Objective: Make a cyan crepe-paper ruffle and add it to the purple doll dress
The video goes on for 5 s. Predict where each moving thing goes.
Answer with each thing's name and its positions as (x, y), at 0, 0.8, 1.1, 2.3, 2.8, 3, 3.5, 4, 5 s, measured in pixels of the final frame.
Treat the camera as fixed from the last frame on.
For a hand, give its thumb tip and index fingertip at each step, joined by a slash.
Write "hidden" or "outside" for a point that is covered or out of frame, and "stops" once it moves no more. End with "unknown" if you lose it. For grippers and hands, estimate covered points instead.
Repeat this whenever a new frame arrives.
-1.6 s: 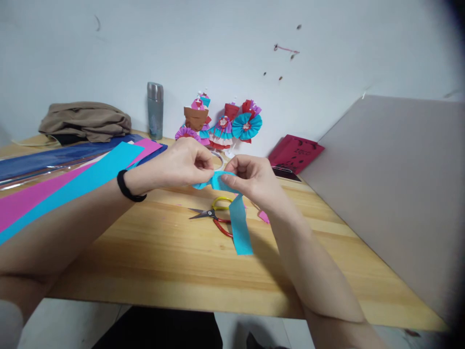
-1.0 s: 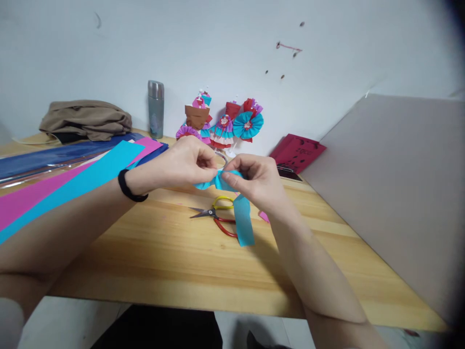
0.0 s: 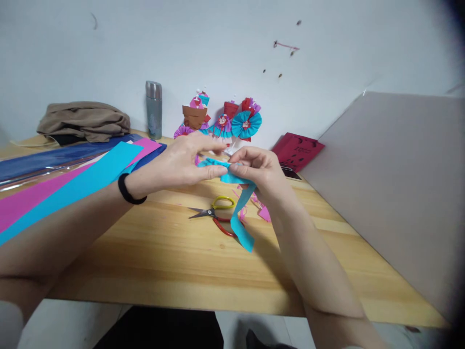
cyan crepe-paper strip: (228, 176) (227, 156) (225, 159) (217, 186) (218, 192) (218, 193) (226, 182) (223, 184) (222, 180)
left hand: (223, 169)/(222, 160) (236, 170)/(229, 170) (232, 164)/(223, 164) unknown
right hand: (226, 167)/(231, 167) (233, 155)/(238, 159) (231, 156)/(236, 159) (221, 181)/(222, 181) (223, 184)/(221, 182) (219, 183)/(220, 180) (229, 169)/(242, 181) (220, 181)/(231, 185) (223, 177)/(230, 180)

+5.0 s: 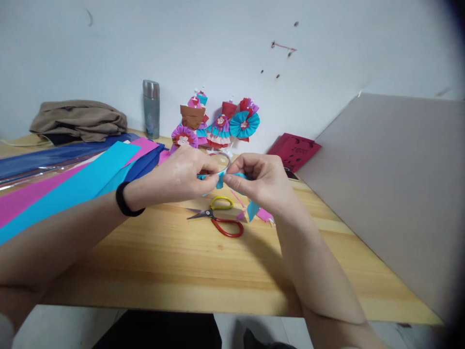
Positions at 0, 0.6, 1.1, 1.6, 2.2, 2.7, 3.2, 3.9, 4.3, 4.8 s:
cyan crepe-paper strip: (220, 181) (219, 181) (213, 186) (212, 177) (213, 181) (212, 182) (214, 184) (224, 156) (223, 156) (229, 153)
left hand: (212, 175)/(200, 186) (212, 175)/(204, 187) (220, 171)/(193, 180) (216, 168)/(202, 178) (216, 171)/(201, 179) (219, 171)/(203, 180) (213, 171)/(207, 178) (241, 169)/(228, 178) (231, 171)/(222, 178) (228, 167)/(216, 183)
right hand: (221, 178)/(229, 181) (221, 177)/(236, 174) (213, 181)/(221, 176) (216, 173)/(226, 172) (215, 180)/(219, 180) (216, 179)/(223, 178) (216, 179)/(219, 174) (233, 158)/(238, 160) (232, 157)/(237, 159) (236, 153)/(242, 157)

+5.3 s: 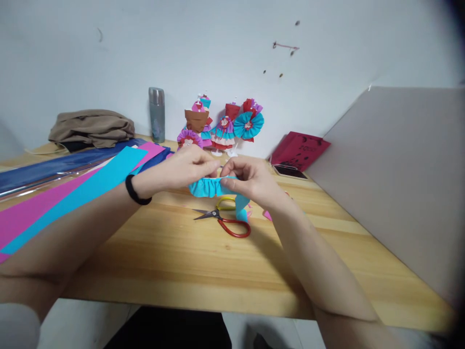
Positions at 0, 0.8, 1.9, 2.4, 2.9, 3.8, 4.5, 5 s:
cyan crepe-paper strip: (217, 187) (223, 180) (223, 178) (225, 174) (222, 178) stops
right hand: (220, 183)/(223, 181) (226, 174)/(235, 175) (224, 174)/(228, 178) (226, 170)/(230, 173) (227, 171)/(230, 171) (226, 170)/(231, 173) (223, 173)/(237, 169) (223, 170)/(228, 171)

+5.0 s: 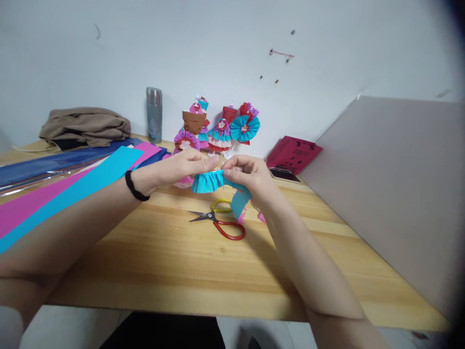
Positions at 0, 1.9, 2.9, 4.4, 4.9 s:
cyan crepe-paper strip: (218, 179) (218, 181) (222, 162) (211, 182) (208, 186)
thin white tape roll: hidden (219, 164) (221, 146) hidden hidden
left hand: (228, 167)/(202, 181) (221, 175)/(213, 184) (229, 171)/(222, 179) (222, 174)/(195, 177) (227, 178)/(202, 184)
right hand: (220, 172)/(224, 173) (220, 177)/(225, 167) (229, 159)/(233, 160) (224, 179)/(210, 172) (221, 186)/(215, 186)

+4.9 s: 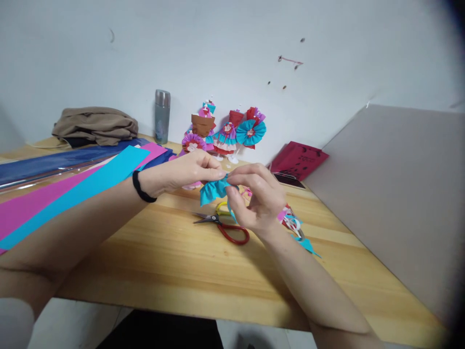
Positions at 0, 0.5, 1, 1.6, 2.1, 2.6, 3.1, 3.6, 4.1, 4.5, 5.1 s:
cyan crepe-paper strip: (217, 189) (220, 186) (224, 177) (225, 187) (222, 189) (221, 188) (223, 185) (227, 186) (225, 182) (225, 183) (221, 189)
thin white tape roll: hidden hidden (228, 161) (223, 172) (222, 176) (222, 174) (221, 169) (221, 167) (220, 166) (222, 167) (228, 161)
left hand: (236, 182)/(210, 187) (227, 174)/(204, 183) (224, 165)/(203, 173) (223, 181)/(206, 188) (226, 181)/(208, 188) (222, 183)/(214, 192) (223, 181)/(216, 190) (223, 182)/(215, 189) (219, 180)/(211, 188) (222, 180)/(211, 188) (223, 177)/(218, 180)
right hand: (229, 190)/(223, 190) (246, 154)/(225, 173) (245, 153)/(230, 178) (227, 185)/(234, 189) (223, 187)/(230, 188) (224, 185)/(227, 188) (228, 180)/(236, 181) (224, 181)/(235, 182) (226, 183)/(232, 184) (227, 181)/(235, 181) (230, 211)/(219, 204)

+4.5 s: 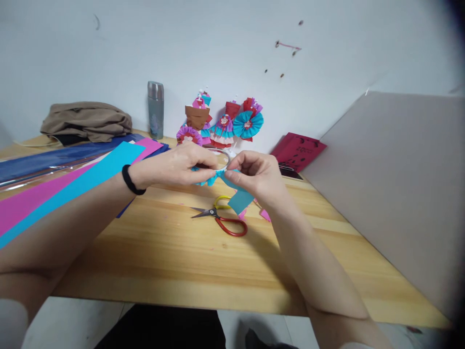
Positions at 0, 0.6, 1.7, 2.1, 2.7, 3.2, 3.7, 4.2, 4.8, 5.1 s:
cyan crepe-paper strip: (220, 176) (216, 183) (222, 197) (218, 187) (223, 183) (230, 178) (219, 186) (213, 194) (213, 197) (212, 198)
thin white tape roll: (217, 160) (223, 153) (228, 160) (226, 154) (219, 144) (219, 147) (231, 152) (227, 156) (221, 160) (219, 161)
left hand: (217, 173)/(206, 182) (218, 170)/(214, 173) (230, 177)/(227, 187) (223, 166)/(221, 174) (225, 161)/(217, 169) (224, 165)/(216, 174) (228, 163)/(230, 171) (230, 173)/(216, 183) (228, 177)/(219, 184) (228, 174)/(215, 186)
right hand: (222, 174)/(231, 174) (225, 204)/(214, 198) (235, 183)/(238, 185) (234, 164)/(238, 161) (225, 169)/(232, 178) (231, 178)/(238, 185) (249, 168)/(244, 179) (239, 178)/(235, 180) (235, 181)/(230, 182) (234, 186)/(228, 186)

